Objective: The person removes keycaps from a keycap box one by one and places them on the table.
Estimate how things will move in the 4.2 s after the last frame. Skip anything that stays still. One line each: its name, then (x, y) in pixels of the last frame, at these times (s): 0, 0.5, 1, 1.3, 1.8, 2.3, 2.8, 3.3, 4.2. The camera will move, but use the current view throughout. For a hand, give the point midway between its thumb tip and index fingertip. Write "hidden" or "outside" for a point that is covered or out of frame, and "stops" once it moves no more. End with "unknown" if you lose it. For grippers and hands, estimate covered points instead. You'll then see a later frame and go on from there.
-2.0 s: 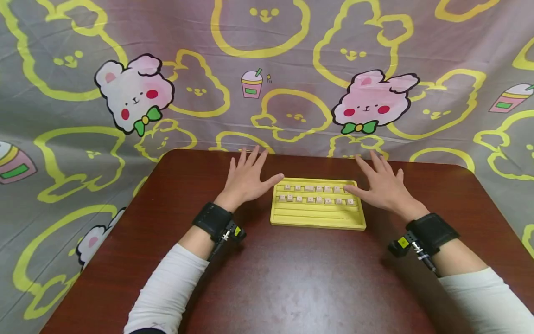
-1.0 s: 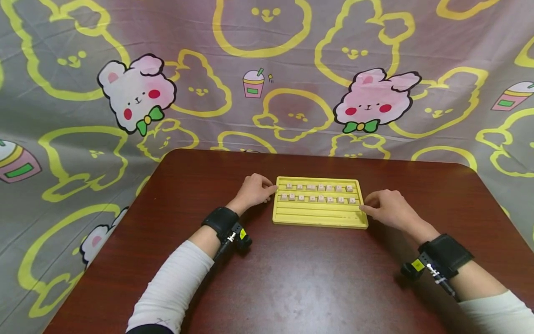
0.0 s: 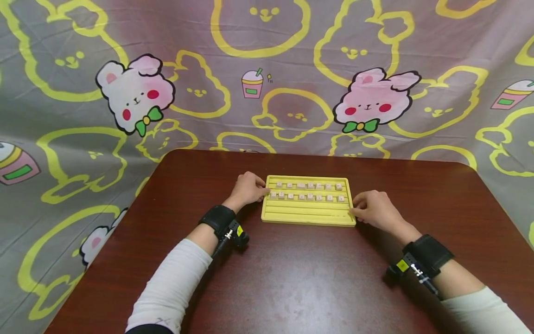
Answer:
yellow keycap tray: (308, 199) (300, 196) stops
small beige keycap: (341, 199) (332, 195) (328, 192) stops
small beige keycap: (339, 186) (330, 184) (326, 181) stops
small beige keycap: (330, 198) (321, 195) (317, 192) stops
left hand: (257, 187) (250, 184) stops
right hand: (337, 207) (328, 203) (325, 201) (325, 198) (319, 192) (312, 192) (314, 195) (312, 193) (310, 192)

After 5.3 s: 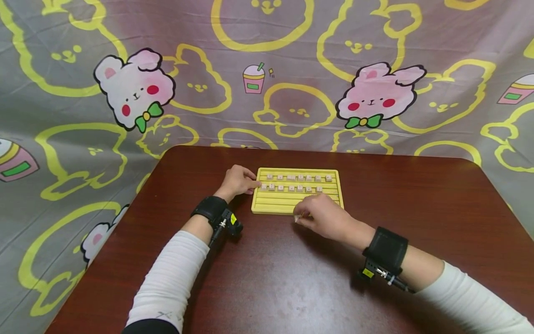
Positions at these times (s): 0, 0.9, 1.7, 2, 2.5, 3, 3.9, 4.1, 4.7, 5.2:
small beige keycap: (297, 218) (289, 237) stops
right hand: (283, 218) (275, 234) stops

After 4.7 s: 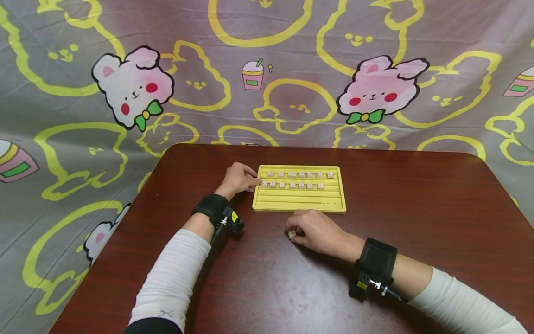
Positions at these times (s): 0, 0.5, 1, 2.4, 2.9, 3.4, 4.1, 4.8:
right hand: (275, 233) (276, 233) (284, 226) (318, 176) stops

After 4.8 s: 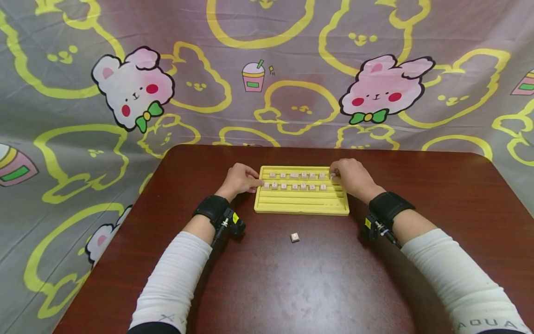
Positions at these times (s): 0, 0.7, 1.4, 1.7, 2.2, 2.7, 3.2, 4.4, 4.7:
small beige keycap: (333, 174) (334, 174) (318, 200) (313, 212) (307, 226) (307, 232) stops
right hand: (317, 176) (318, 175) (302, 201) (297, 212) (292, 226) (291, 232) stops

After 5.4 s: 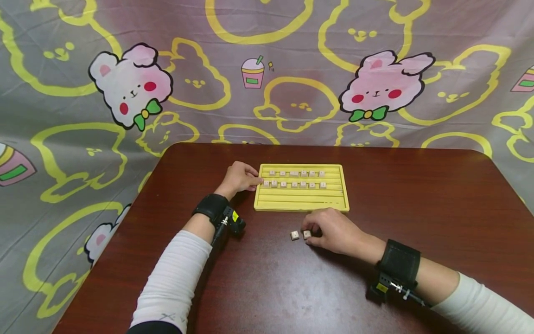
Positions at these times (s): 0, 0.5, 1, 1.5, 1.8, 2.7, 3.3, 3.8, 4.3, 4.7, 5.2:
right hand: (291, 235) (291, 234) (291, 233) (292, 234) (295, 231) (308, 186) (309, 181) (306, 185) stops

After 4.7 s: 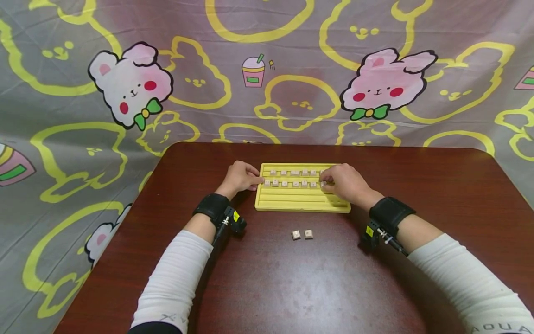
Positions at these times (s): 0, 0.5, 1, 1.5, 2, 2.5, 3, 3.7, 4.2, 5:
small beige keycap: (324, 184) (323, 184) (324, 184) (324, 188) (322, 198) (322, 208) (322, 216) (322, 223) (322, 229) (321, 233)
right hand: (306, 185) (307, 185) (306, 185) (307, 189) (304, 199) (304, 209) (305, 216) (304, 223) (304, 228) (303, 232)

